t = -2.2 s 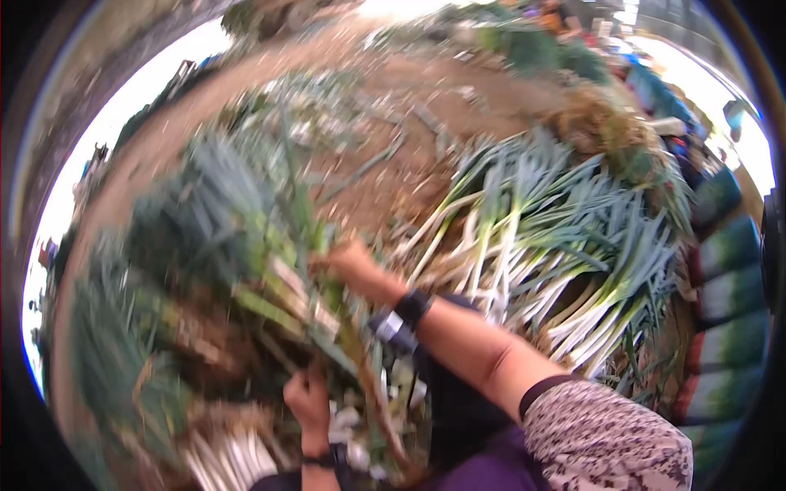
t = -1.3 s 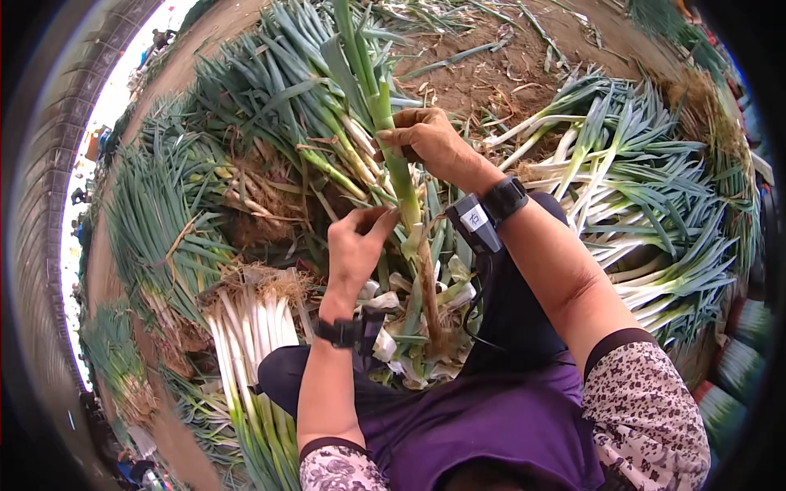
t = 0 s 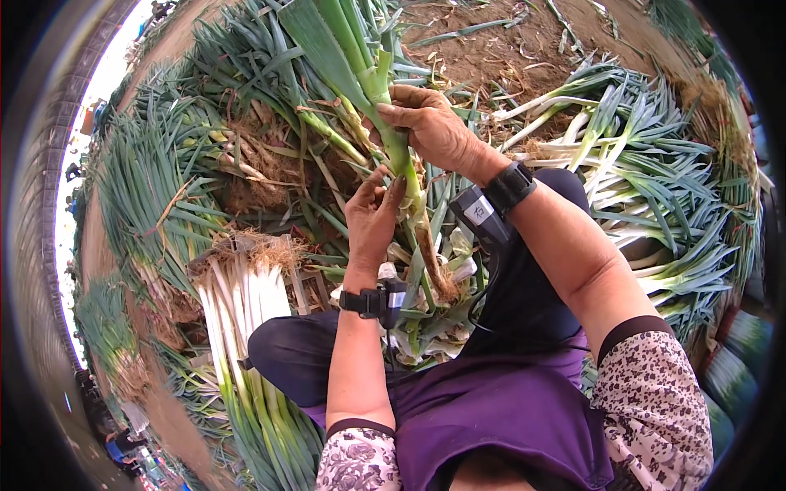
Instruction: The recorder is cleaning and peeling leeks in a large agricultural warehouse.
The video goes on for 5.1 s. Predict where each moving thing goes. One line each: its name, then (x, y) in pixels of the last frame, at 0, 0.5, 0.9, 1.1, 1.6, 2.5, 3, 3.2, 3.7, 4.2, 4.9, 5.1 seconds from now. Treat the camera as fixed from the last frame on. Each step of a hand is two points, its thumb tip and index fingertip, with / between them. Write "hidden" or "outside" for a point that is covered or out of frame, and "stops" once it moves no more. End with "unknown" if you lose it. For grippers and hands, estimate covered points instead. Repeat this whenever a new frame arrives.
thick leek with roots: (400, 162) (401, 181) (395, 193) (400, 184) (412, 160) (419, 152) (427, 155) (419, 157) (421, 164) (451, 151) (471, 150) (473, 156)
left hand: (394, 184)/(389, 175) (399, 203)/(403, 206) (400, 202)/(410, 202) (436, 270)/(432, 268) (410, 214)/(404, 215) (401, 209)/(396, 212) (419, 226)/(407, 223) (420, 210)/(409, 208) (391, 216)/(395, 215) (396, 295)/(392, 287) (442, 200)/(440, 196) (457, 197)/(455, 195)
right hand: (382, 105)/(368, 101) (376, 131)/(361, 135) (360, 142)/(342, 147) (359, 114)/(346, 122) (385, 91)/(378, 98) (393, 80)/(400, 92) (399, 84)/(409, 88) (383, 100)/(404, 93) (387, 94)/(412, 86) (458, 44)/(459, 58) (490, 29)/(452, 52) (497, 25)/(456, 53)

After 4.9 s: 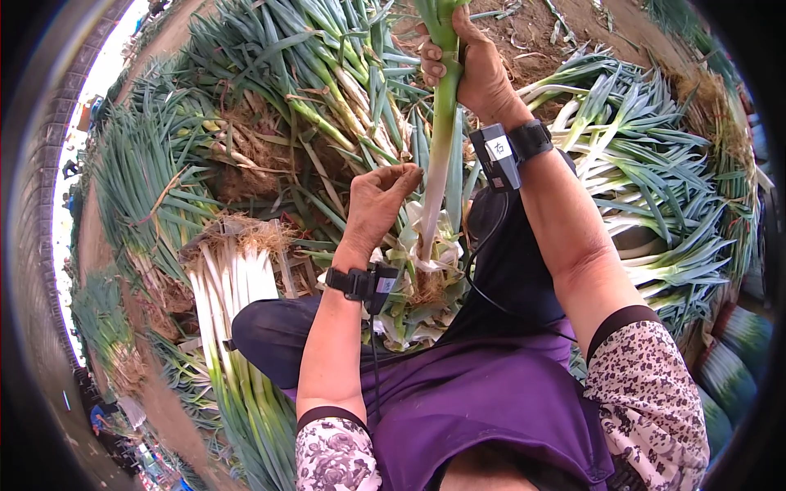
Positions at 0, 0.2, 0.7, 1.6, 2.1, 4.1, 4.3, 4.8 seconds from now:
thick leek with roots: (443, 123) (444, 128) (430, 137) (438, 146) (447, 145) (453, 152) (450, 153) (466, 141)
left hand: (417, 174)/(417, 171) (431, 170)/(430, 169) (431, 184)/(427, 183) (442, 214)/(434, 202) (448, 214)/(442, 211) (401, 241)/(401, 246) (394, 264)/(395, 261) (374, 294)/(378, 291)
right hand: (459, 7)/(423, 30) (464, 2)/(424, 30) (430, 18)/(391, 51) (437, 13)/(413, 45) (448, 17)/(428, 42) (467, 37)/(451, 47) (493, 38)/(476, 45) (520, 38)/(508, 47)

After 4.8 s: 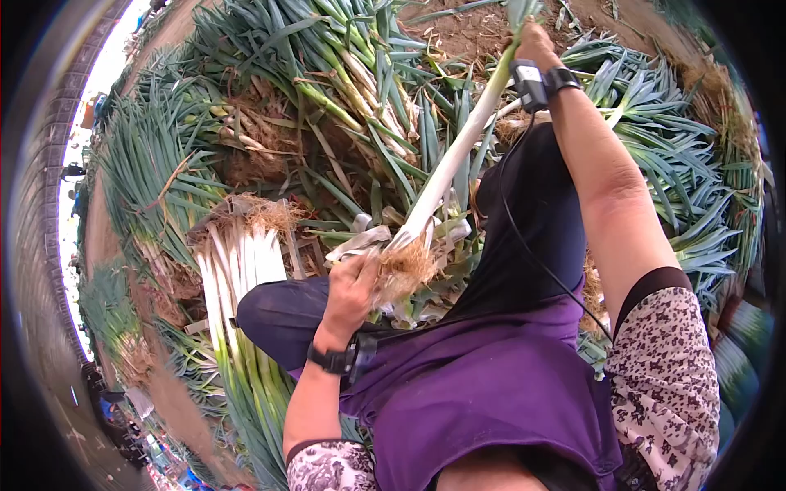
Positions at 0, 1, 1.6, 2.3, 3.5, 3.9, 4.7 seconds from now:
thick leek with roots: (480, 117) (466, 68) (469, 83) (473, 88) (300, 241) (315, 281) (317, 294)
left hand: (386, 260)/(390, 259) (341, 155)/(357, 169) (355, 155)/(367, 166) (351, 276)/(339, 265) (167, 310)/(174, 283) (187, 341)/(192, 316) (166, 395)/(177, 360)
right hand: (534, 17)/(522, 26) (532, 9)/(527, 27) (546, 6)/(536, 22) outside/(530, 10) (507, 151)/(504, 113) (423, 250)/(406, 230) (550, 176)/(558, 167)

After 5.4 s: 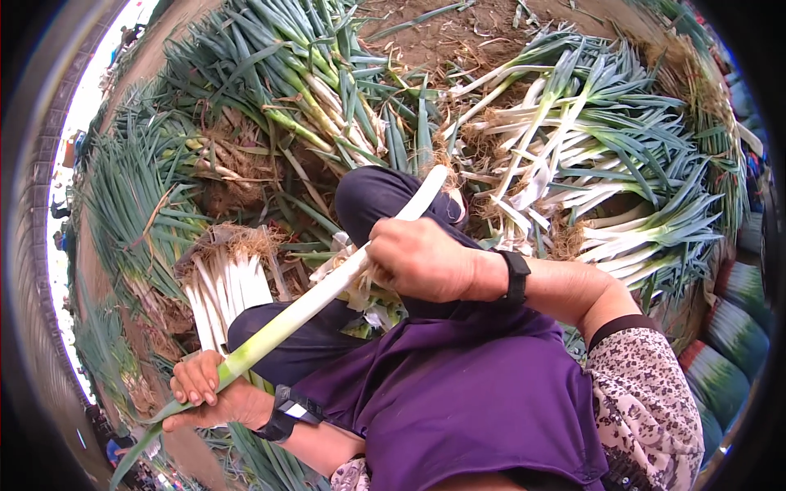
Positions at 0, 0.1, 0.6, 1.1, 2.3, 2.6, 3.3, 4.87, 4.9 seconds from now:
thick leek with roots: (301, 311) (301, 310) (292, 315) (302, 316) (293, 313) (300, 307) (263, 306) (257, 367) (257, 369)
left hand: (166, 432)/(184, 402) (166, 429)/(184, 401) (164, 437)/(182, 402) (173, 454)/(188, 420) (152, 441)/(172, 412) (149, 456)/(165, 421) (165, 375)/(169, 322) (270, 417)/(254, 413) (271, 420)/(255, 416)
right hand: (383, 263)/(386, 254) (417, 207)/(421, 205) (391, 272)/(376, 259) (437, 216)/(428, 204) (423, 228)/(417, 224) (443, 182)/(446, 180) (470, 198)/(440, 184) (242, 251)/(232, 259) (241, 249)/(230, 256)

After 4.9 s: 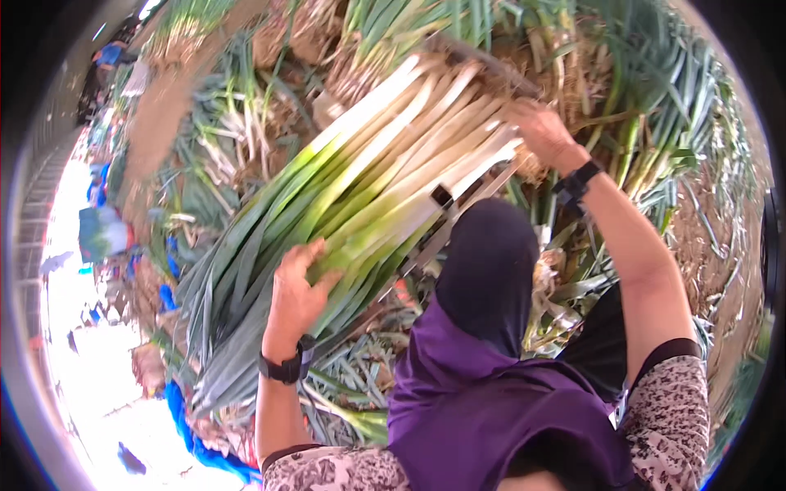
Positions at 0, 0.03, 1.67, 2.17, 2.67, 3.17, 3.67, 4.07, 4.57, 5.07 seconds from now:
thick leek with roots: (387, 215) (385, 218) (424, 197) stops
slender leek with roots: (572, 143) (572, 143) (572, 143) (572, 143) (572, 143) (572, 143) (572, 143) (575, 141) (588, 212) (612, 201)
left hand: (338, 276)/(323, 247) (334, 280)/(318, 250) (583, 309)/(594, 282) (581, 300)/(590, 270) (570, 299)/(575, 282) (578, 294)/(589, 274) (585, 302)/(593, 281) (593, 291)/(600, 272) (609, 166)/(609, 181) (669, 148)/(664, 147)
right hand: (513, 134)/(497, 120) (516, 132)/(500, 119) (581, 241)/(584, 241) (529, 200)/(535, 180) (526, 177)/(527, 180) (545, 174)/(541, 172) (536, 175)/(539, 173) (557, 172)/(555, 166) (562, 318)/(560, 315) (617, 221)/(611, 229)

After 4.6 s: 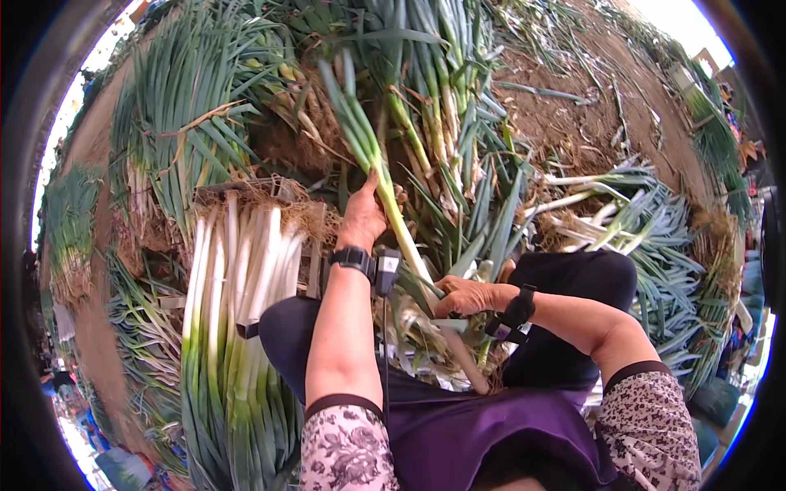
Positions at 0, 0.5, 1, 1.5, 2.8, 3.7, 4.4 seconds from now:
slender leek with roots: (395, 218) (426, 229) (416, 385) (402, 455) (282, 413) outside (184, 337)
left hand: (374, 170)/(391, 178) (364, 120)/(369, 120) (217, 255)/(233, 267) (198, 406)/(224, 406) (176, 452)/(196, 452) (239, 432)/(217, 425) (216, 349)/(208, 344)
right hand: (442, 321)/(438, 319) (382, 225)/(394, 231) (402, 309)/(406, 268) (346, 363)/(342, 348) (464, 215)/(465, 216) (482, 218)/(492, 219) (445, 279)/(453, 269)

